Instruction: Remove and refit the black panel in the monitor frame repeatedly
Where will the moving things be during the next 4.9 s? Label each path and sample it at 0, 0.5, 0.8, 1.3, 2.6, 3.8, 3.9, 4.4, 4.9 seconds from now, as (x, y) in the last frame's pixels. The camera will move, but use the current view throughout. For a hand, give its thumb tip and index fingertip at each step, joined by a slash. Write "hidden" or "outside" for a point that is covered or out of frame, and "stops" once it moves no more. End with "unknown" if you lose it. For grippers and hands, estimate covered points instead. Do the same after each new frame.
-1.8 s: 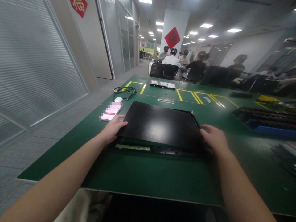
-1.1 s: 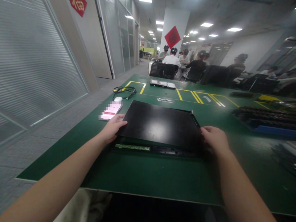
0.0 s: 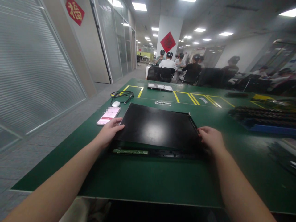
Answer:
left hand: (126, 126)/(125, 120) (127, 130)/(125, 125) (127, 132)/(125, 127) (127, 132)/(125, 128) (128, 143)/(129, 135) (125, 146)/(131, 137) (125, 146)/(131, 137) (124, 129)/(125, 128) (122, 130)/(125, 128)

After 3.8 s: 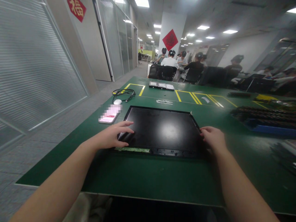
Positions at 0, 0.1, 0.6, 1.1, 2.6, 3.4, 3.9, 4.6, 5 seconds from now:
left hand: (127, 144)/(133, 135) (127, 144)/(133, 135) (126, 126)/(126, 126) (124, 128)/(127, 126) (121, 128)/(126, 124) (128, 144)/(135, 133) (128, 143)/(135, 136) (131, 138)/(133, 128) (125, 129)/(128, 123)
right hand: (203, 131)/(200, 131) (203, 131)/(200, 131) (202, 131)/(200, 131) (202, 132)/(199, 131) (201, 132)/(198, 131) (194, 133)/(191, 131) (194, 132)/(191, 132) (196, 131)/(193, 130) (201, 132)/(199, 129)

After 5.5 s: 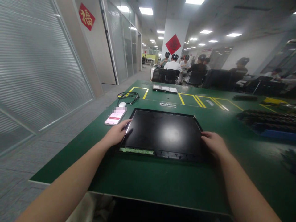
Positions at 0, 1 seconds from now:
left hand: (126, 130)/(131, 121) (131, 127)/(129, 119)

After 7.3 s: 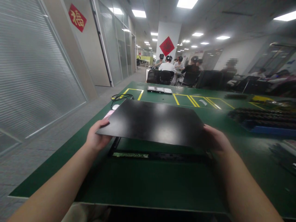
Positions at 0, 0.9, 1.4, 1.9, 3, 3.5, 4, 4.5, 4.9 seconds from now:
black flat display panel: (156, 121) (153, 121) (153, 121) (153, 123) (157, 127) stops
left hand: (111, 121)/(118, 112) (116, 123)/(120, 113) (116, 123)/(120, 113) (118, 123)/(122, 113) (123, 126)/(127, 119) (125, 127)/(127, 121) (125, 128)/(128, 120) (125, 129)/(128, 123) (125, 129)/(129, 123)
right hand: (203, 129)/(200, 125) (200, 129)/(203, 123) (201, 129)/(202, 125) (201, 131)/(202, 126) (202, 132)/(201, 131) (202, 132)/(201, 132) stops

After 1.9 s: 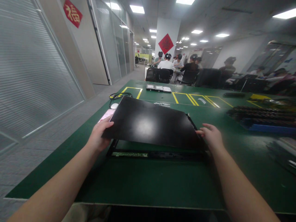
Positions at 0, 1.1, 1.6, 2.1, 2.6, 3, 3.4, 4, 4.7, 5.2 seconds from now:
black flat display panel: (152, 122) (157, 126) stops
left hand: (116, 123)/(121, 112) (122, 126)/(126, 118) (124, 126)/(126, 120) (124, 127)/(126, 120) (124, 128)/(127, 123) (124, 128)/(128, 122) (123, 124)/(127, 121) (124, 127)/(128, 123) (126, 127)/(130, 119) (126, 128)/(129, 120)
right hand: (200, 129)/(201, 125) (201, 131)/(199, 130) (201, 131)/(199, 131) (201, 132)/(198, 132) stops

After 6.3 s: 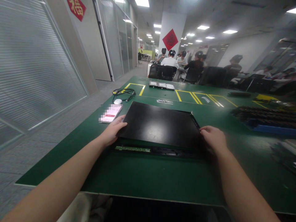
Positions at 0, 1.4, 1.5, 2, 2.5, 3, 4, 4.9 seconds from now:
left hand: (129, 123)/(132, 116) (130, 124)/(133, 116) (130, 124)/(132, 116) (129, 124)/(132, 116) (129, 124)/(131, 116) (129, 122)/(130, 114) (129, 127)/(128, 125) (129, 128)/(127, 124)

